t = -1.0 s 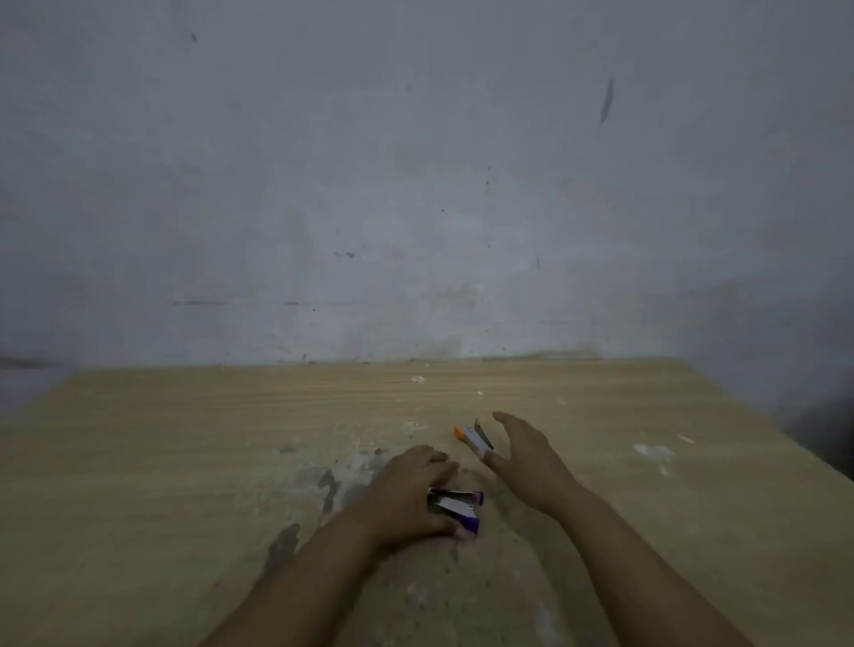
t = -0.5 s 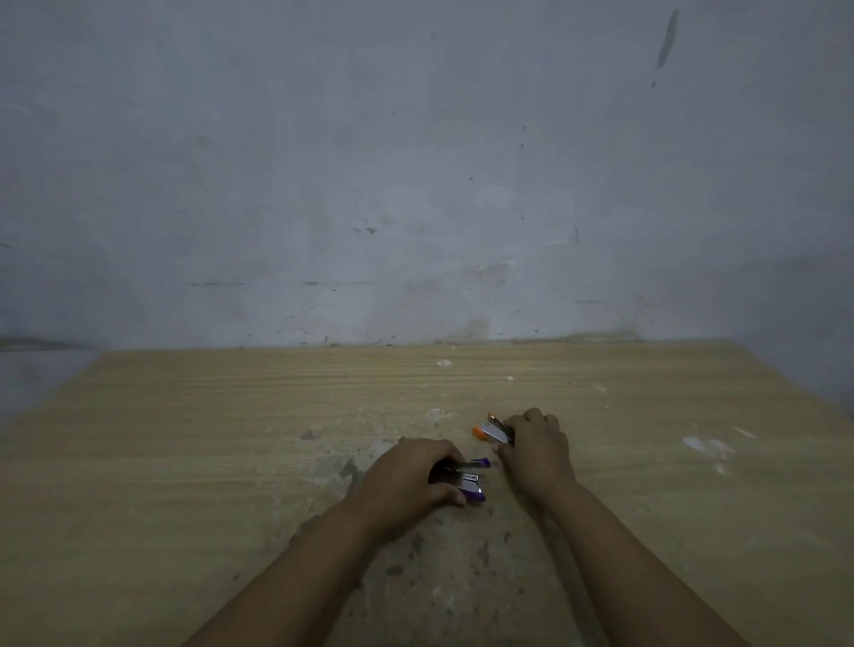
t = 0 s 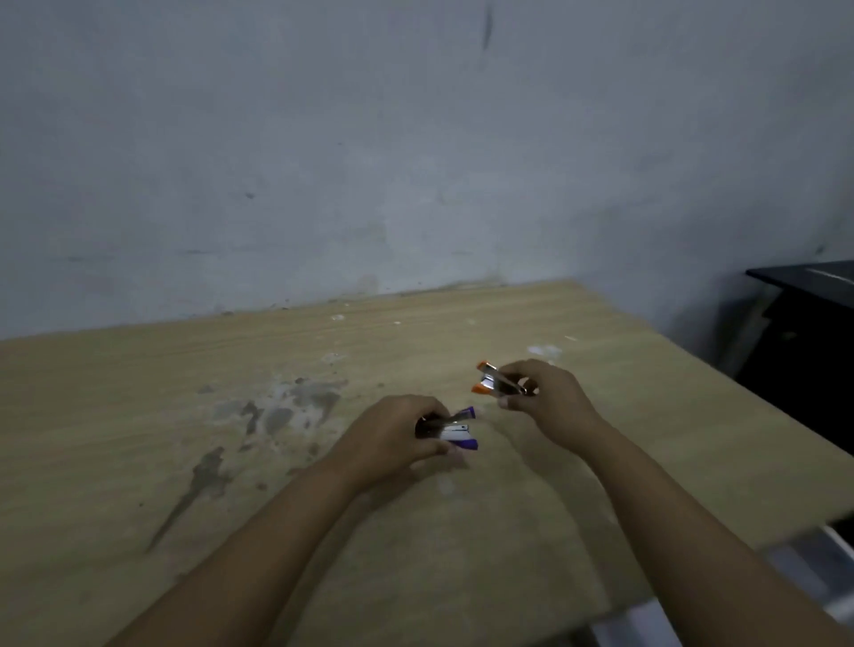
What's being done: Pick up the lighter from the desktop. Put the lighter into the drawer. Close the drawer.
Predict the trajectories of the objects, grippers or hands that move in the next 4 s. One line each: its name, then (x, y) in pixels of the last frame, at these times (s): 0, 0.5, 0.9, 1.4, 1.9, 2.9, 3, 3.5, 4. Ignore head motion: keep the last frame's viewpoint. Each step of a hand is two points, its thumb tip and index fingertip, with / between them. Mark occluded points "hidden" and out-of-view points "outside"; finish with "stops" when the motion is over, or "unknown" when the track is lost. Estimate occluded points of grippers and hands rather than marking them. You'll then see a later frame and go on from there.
purple and silver stapler: (448, 428) (713, 570) (783, 627) (734, 621) (702, 608) outside outside hidden hidden
orange and silver stapler: (503, 382) (804, 564) (794, 582) (738, 570) (733, 599) (733, 599) (733, 599) hidden hidden
white desk drawer: (781, 587) (781, 587) (781, 587) (781, 587) (781, 587) outside outside (781, 646) (673, 621)
left hand: (450, 446)/(450, 420) (733, 597)/(691, 567) (795, 641)/(742, 636) (743, 630)/(726, 593) (693, 606)/(696, 601) outside/(753, 578) (744, 643)/(750, 562) (747, 611)/(753, 556) (714, 580)/(703, 517)
right hand: (501, 408)/(494, 381) (801, 606)/(781, 566) (797, 604)/(761, 571) (760, 607)/(727, 561) (773, 591)/(758, 556) outside/(756, 639) outside/(758, 639) (755, 610)/(745, 597) (696, 553)/(675, 541)

